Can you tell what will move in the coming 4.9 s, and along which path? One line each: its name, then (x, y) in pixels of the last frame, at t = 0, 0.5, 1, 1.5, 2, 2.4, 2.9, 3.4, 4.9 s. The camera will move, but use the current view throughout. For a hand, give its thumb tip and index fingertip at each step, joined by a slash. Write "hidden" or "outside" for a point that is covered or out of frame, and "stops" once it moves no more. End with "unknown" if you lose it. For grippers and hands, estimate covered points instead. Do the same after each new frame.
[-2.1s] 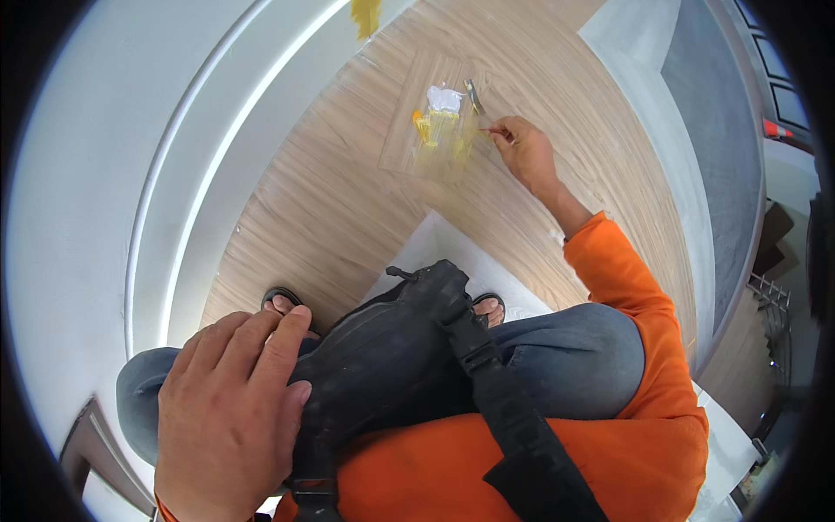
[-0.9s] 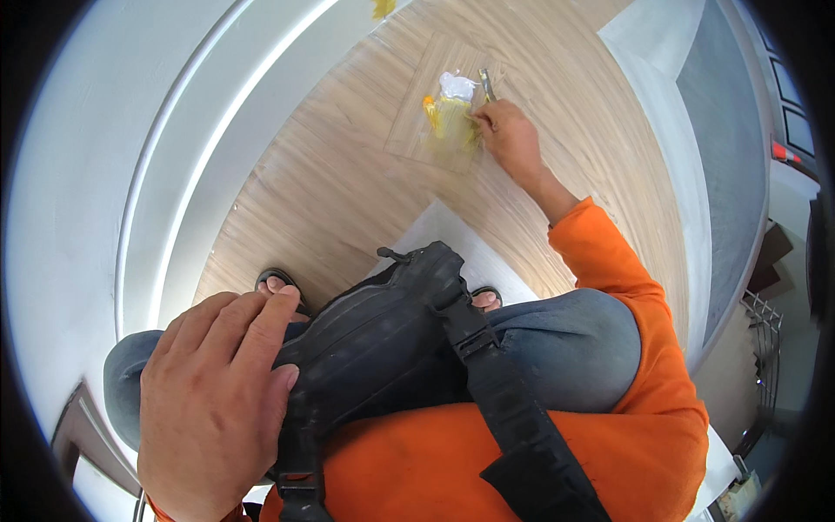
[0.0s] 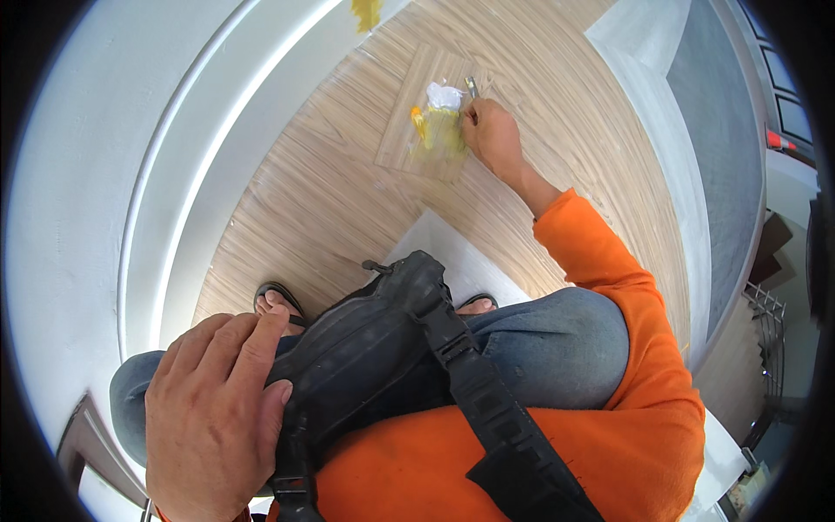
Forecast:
small red-handled paintbrush: (470, 114) (446, 143) (445, 135) (449, 2) (383, 14) (407, 9) outside outside outside
left hand: (276, 391)/(275, 322) (276, 387)/(276, 314) (274, 394)/(272, 322) (301, 397)/(307, 321) (242, 381)/(240, 311) (236, 391)/(228, 322) (273, 389)/(274, 316) (285, 393)/(290, 320) (294, 413)/(297, 339)
right hand: (466, 113)/(472, 112) (449, 144)/(452, 140) (446, 142)/(445, 135) (453, 3)/(456, 6) (380, 22)/(385, 24) (418, 6)/(416, 11) outside outside outside

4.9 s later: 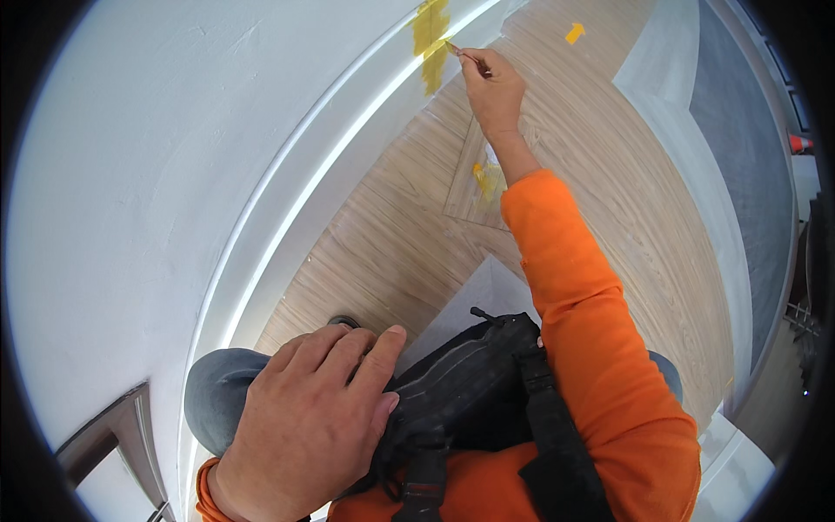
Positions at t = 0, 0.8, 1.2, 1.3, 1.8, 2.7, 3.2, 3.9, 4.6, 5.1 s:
small red-handled paintbrush: (462, 54) (428, 51) (470, 44) (463, 37) (448, 48) (461, 47) (439, 59) (445, 36) (457, 37) (475, 44)
left hand: (382, 405)/(399, 334) (377, 409)/(395, 339) (371, 403)/(391, 336) (368, 405)/(388, 337) (382, 404)/(401, 334) (399, 396)/(420, 330) (408, 389)/(425, 325) (397, 399)/(410, 331) (406, 391)/(421, 320) (412, 395)/(430, 327)
right hand: (471, 56)/(472, 54) (439, 30)/(434, 36) (473, 49)/(474, 48) (463, 43)/(465, 43) (443, 51)/(445, 47) (472, 55)/(468, 49) (448, 68)/(436, 64) (449, 41)/(446, 38) (466, 40)/(465, 35) (474, 45)/(477, 51)

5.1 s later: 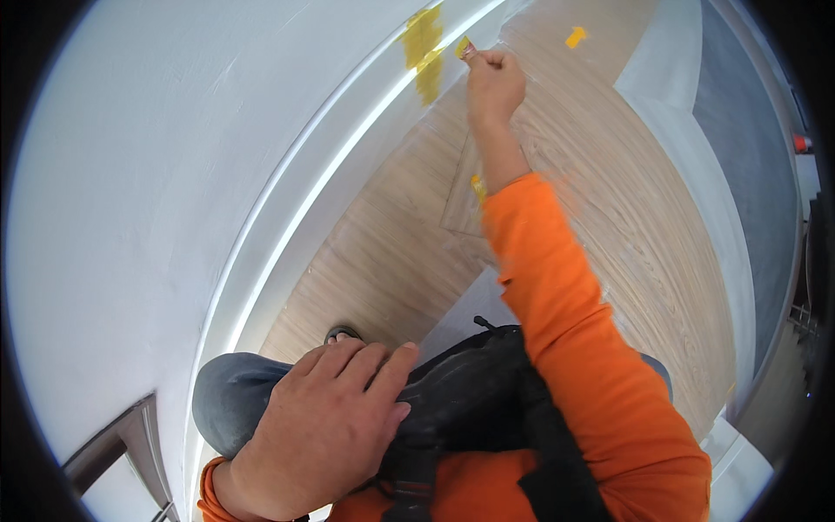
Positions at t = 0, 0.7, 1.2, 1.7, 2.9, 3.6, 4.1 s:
small red-handled paintbrush: (470, 54) (444, 64) (419, 78) (456, 54) (454, 56) (437, 43) (437, 53)
left hand: (397, 414)/(414, 352) (382, 422)/(395, 362) (379, 422)/(391, 363) (379, 428)/(393, 367) (397, 409)/(406, 345) stops
right hand: (468, 55)/(472, 61) (441, 68)/(445, 68) (421, 78)/(427, 78) (462, 58)/(464, 56) (465, 57)/(457, 52) (443, 43)/(447, 38) (443, 52)/(446, 47)

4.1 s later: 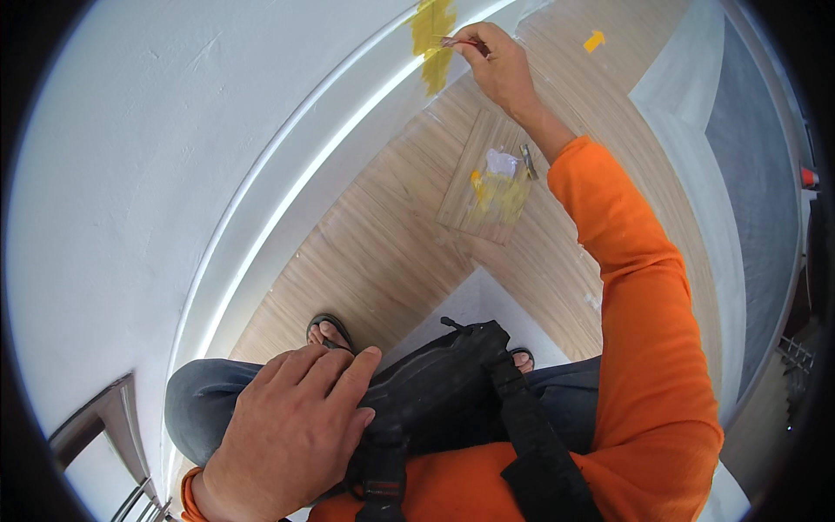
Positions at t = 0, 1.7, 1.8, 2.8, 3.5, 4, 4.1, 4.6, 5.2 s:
small red-handled paintbrush: (453, 42) (506, 14) (488, 24) (434, 32) (471, 9) (424, 22) outside (427, 12) (414, 46)
left hand: (363, 419)/(379, 354) (354, 432)/(375, 367) (353, 430)/(374, 365) (351, 427)/(373, 364) (361, 430)/(377, 371) (355, 431)/(369, 373) (361, 429)/(376, 372) stops
right hand: (459, 41)/(462, 36) (496, 22)/(495, 24) (488, 25)/(488, 27) (429, 35)/(431, 38) (473, 17)/(469, 7) (430, 16)/(426, 10) (449, 6)/(446, 1) (437, 4)/outside (419, 47)/(422, 42)

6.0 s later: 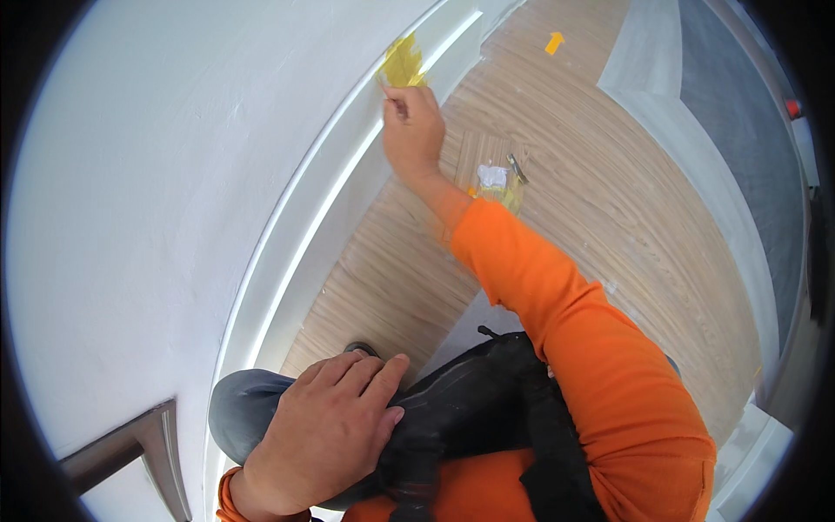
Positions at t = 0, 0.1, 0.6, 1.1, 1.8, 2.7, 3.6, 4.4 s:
small red-handled paintbrush: (388, 90) (429, 77) (470, 159) (518, 191) (511, 174) (500, 198) (493, 201) (487, 197)
left hand: (396, 416)/(406, 361) (402, 416)/(414, 360) (400, 422)/(419, 362) (332, 378)/(326, 322) (322, 373)/(313, 330) (339, 394)/(333, 342) (339, 399)/(328, 348) (344, 401)/(335, 346)
right hand: (393, 93)/(394, 91) (428, 80)/(429, 77) (479, 168)/(470, 162) (521, 193)/(521, 188) (514, 177)/(513, 174) (502, 196)/(502, 192) (499, 197)/(497, 192) (493, 201)/(489, 197)

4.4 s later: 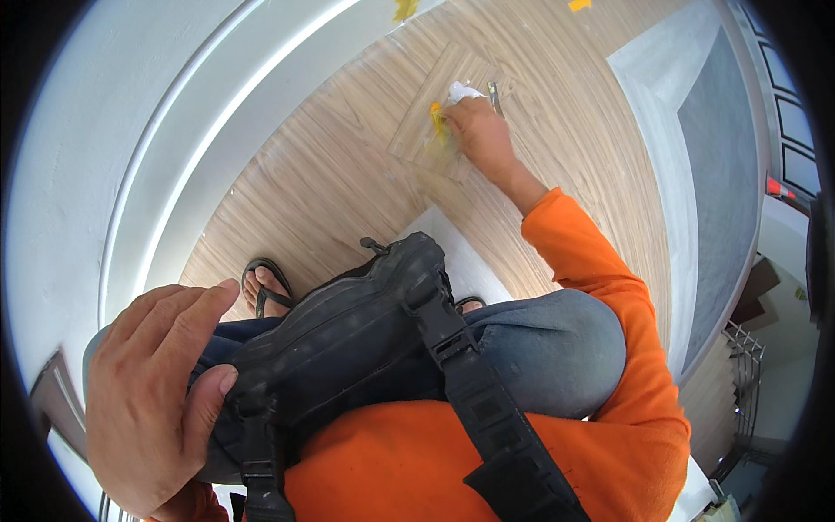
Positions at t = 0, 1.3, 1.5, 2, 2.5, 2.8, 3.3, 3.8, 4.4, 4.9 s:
small red-handled paintbrush: (444, 117) (468, 114) (474, 103) (459, 113) (447, 144) (440, 133) (461, 107) (442, 122) (461, 113) (467, 131)
right hand: (449, 123)/(446, 118) (475, 117)/(475, 113) (478, 108)/(477, 103) (464, 124)/(462, 113) (460, 147)/(457, 138) (448, 138)/(446, 132) (465, 116)/(462, 111) (451, 136)/(445, 127) (461, 124)/(454, 116) (467, 138)/(468, 133)

